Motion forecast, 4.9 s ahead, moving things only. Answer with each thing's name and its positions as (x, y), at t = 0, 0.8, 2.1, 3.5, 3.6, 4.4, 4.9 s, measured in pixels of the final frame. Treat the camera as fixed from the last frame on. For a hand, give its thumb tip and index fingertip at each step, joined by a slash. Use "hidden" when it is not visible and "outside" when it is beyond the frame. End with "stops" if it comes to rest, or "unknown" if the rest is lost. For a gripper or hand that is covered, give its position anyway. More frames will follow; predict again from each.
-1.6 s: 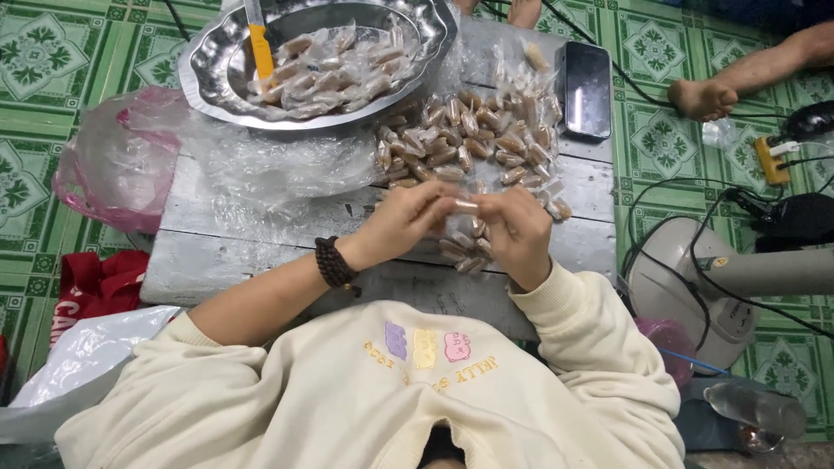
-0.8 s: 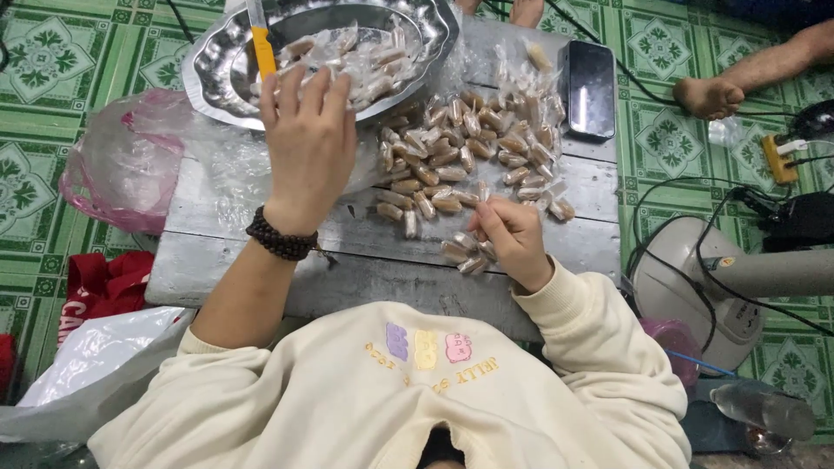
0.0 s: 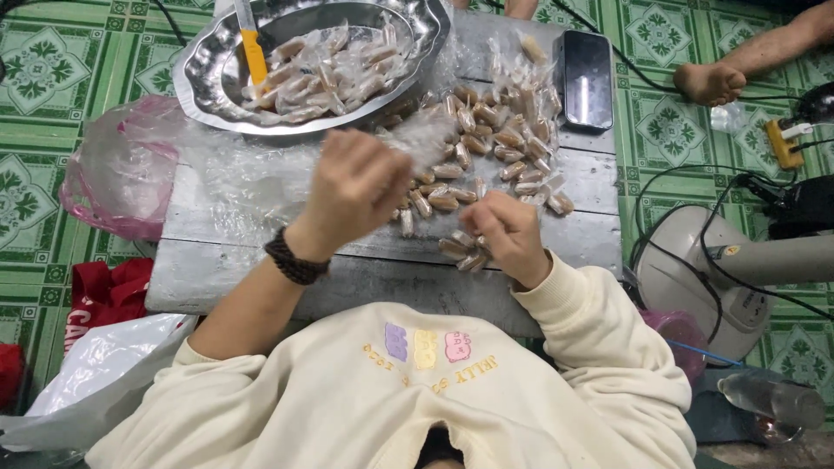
clear plastic wrapper: (422, 138) (467, 184) (473, 186) (461, 183) (461, 182) (459, 183) (470, 194)
small brown candy: hidden hidden (444, 198) (459, 194) (460, 194) (455, 192) (460, 200)
left hand: (407, 162)/(406, 167) (456, 232)/(476, 192) (431, 198)/(457, 155) (457, 217)/(456, 204) (457, 212)/(456, 200) (454, 213)/(462, 209) (446, 202)/(462, 207)
right hand: (477, 205)/(463, 226) (513, 180)/(498, 170) (467, 201)/(478, 187) (469, 201)/(473, 190) (468, 201)/(473, 190) (472, 204)/(469, 195) (466, 210)/(479, 161)

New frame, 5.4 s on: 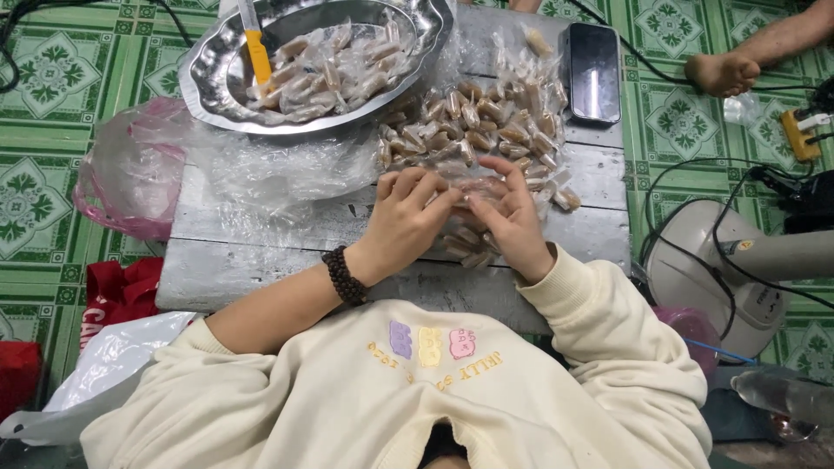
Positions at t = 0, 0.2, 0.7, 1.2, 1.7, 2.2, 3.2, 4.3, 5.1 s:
clear plastic wrapper: (469, 180) (470, 181) (470, 183) (468, 198) (471, 197) (474, 192) (459, 188) (470, 211) (468, 215)
small brown candy: (461, 197) (461, 196) (461, 193) (465, 203) (465, 200) (466, 195) (456, 188) (470, 211) (468, 215)
left hand: (455, 193)/(457, 197) (455, 189)/(456, 185) (448, 187)/(462, 178) (457, 202)/(463, 198) (450, 198)/(471, 187) (450, 192)/(464, 185) (448, 196)/(452, 153) (458, 223)/(448, 215) (454, 230)/(465, 204)
right hand: (472, 196)/(483, 156) (463, 209)/(483, 149) (459, 223)/(490, 140) (458, 223)/(491, 139) (460, 225)/(489, 140) (463, 226)/(493, 138) (470, 217)/(483, 148) (487, 190)/(489, 229) (486, 189)/(491, 233)

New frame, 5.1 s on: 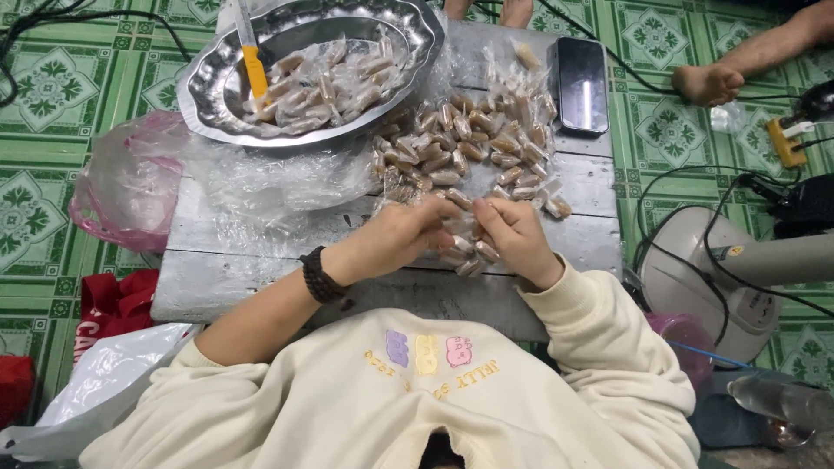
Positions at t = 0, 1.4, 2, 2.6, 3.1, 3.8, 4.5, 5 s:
clear plastic wrapper: (463, 221) (461, 226) (453, 241) hidden hidden hidden hidden hidden
small brown candy: (463, 221) (461, 226) (453, 241) hidden hidden hidden hidden hidden
clear plastic wrapper: hidden hidden hidden hidden hidden hidden (471, 189) (476, 173)
left hand: (449, 237)/(459, 210) (442, 224)/(465, 198) (445, 228)/(434, 255) (405, 172)/(417, 165) (296, 102)/(301, 94) (439, 251)/(407, 217) (466, 216)/(460, 226) (446, 203)/(445, 204)
right hand: (480, 196)/(486, 239) (483, 202)/(479, 235) (457, 248)/(454, 221) (499, 210)/(475, 248) (464, 226)/(465, 242) (466, 215)/(476, 245) (497, 182)/(487, 179) (508, 176)/(503, 157)

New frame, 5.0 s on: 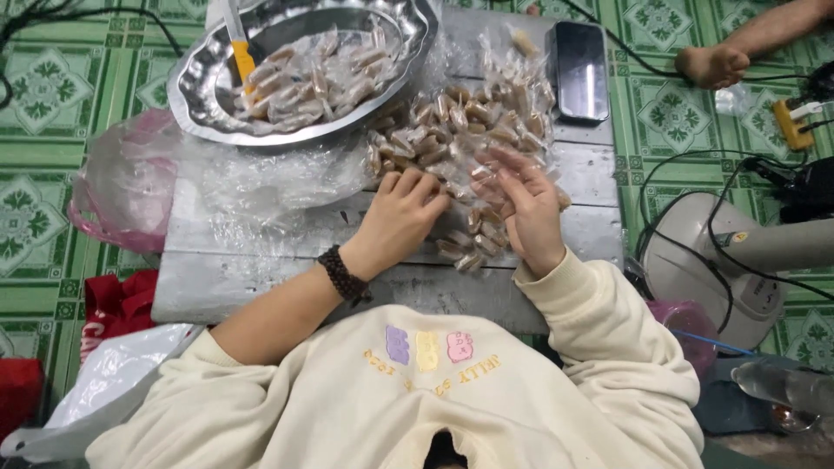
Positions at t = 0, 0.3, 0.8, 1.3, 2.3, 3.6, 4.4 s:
clear plastic wrapper: (472, 167) (473, 181) (465, 190) (462, 191) (464, 187) (466, 187) (464, 181)
left hand: (440, 198)/(440, 200) (454, 201)/(462, 199) (456, 213)/(466, 205) (453, 206)/(455, 204) (448, 203)/(454, 202) (439, 188)/(455, 181) (441, 188)/(448, 179)
right hand: (504, 170)/(498, 150) (490, 179)/(483, 158) (476, 189)/(461, 177) (481, 186)/(461, 176) (468, 196)/(457, 174) (462, 203)/(462, 155) (456, 221)/(469, 147)

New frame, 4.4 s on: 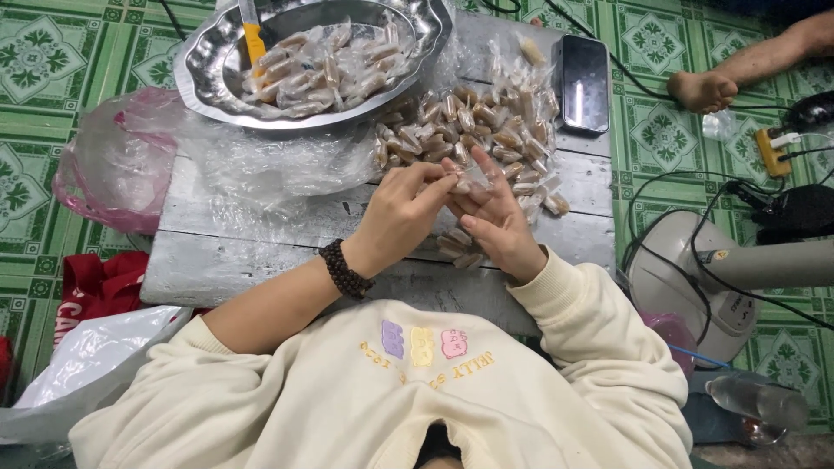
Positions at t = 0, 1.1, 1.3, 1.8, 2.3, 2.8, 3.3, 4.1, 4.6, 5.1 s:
clear plastic wrapper: (470, 180) (472, 197) (463, 206) (464, 211) (474, 206) (467, 204) (461, 208) (466, 213) (455, 211) hidden
small brown candy: (461, 186) (460, 204) (460, 207) (464, 211) (474, 206) (467, 204) (461, 208) (466, 213) (455, 211) hidden
left hand: (447, 186)/(455, 176) (461, 198)/(480, 164) (455, 206)/(474, 161) (467, 225)/(461, 190) (460, 211)/(470, 192) (456, 195)/(466, 184) (447, 197)/(447, 221) (452, 213)/(465, 198) (443, 196)/(434, 226) (384, 136)/(333, 60)
right hand: (460, 220)/(476, 147) (486, 184)/(475, 171) (481, 193)/(469, 183) (480, 192)/(477, 218) (494, 182)/(481, 209) (486, 191)/(474, 204) (473, 206)/(463, 193) (487, 196)/(469, 215) (466, 210)/(471, 230) (463, 211)/(462, 211)

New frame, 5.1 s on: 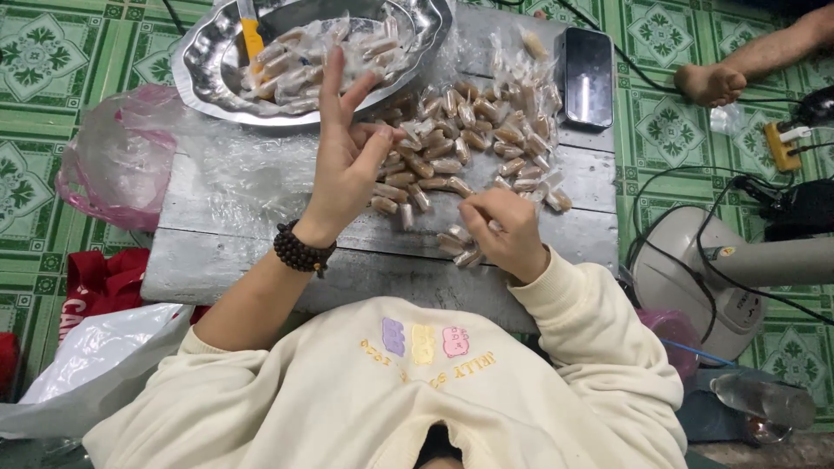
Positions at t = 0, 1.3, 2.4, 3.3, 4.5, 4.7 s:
clear plastic wrapper: hidden (411, 158) (476, 160) (484, 200) (477, 188) (474, 186)
left hand: (384, 133)/(332, 56) (444, 211)/(465, 208) (446, 231)/(448, 213) (469, 208)/(455, 202) (461, 204)/(462, 196) (458, 202)/(468, 185)
right hand: (465, 209)/(463, 209) (455, 213)/(448, 197) (497, 177)/(516, 151) (489, 184)/(487, 177) (471, 198)/(467, 174) (471, 201)/(468, 173)

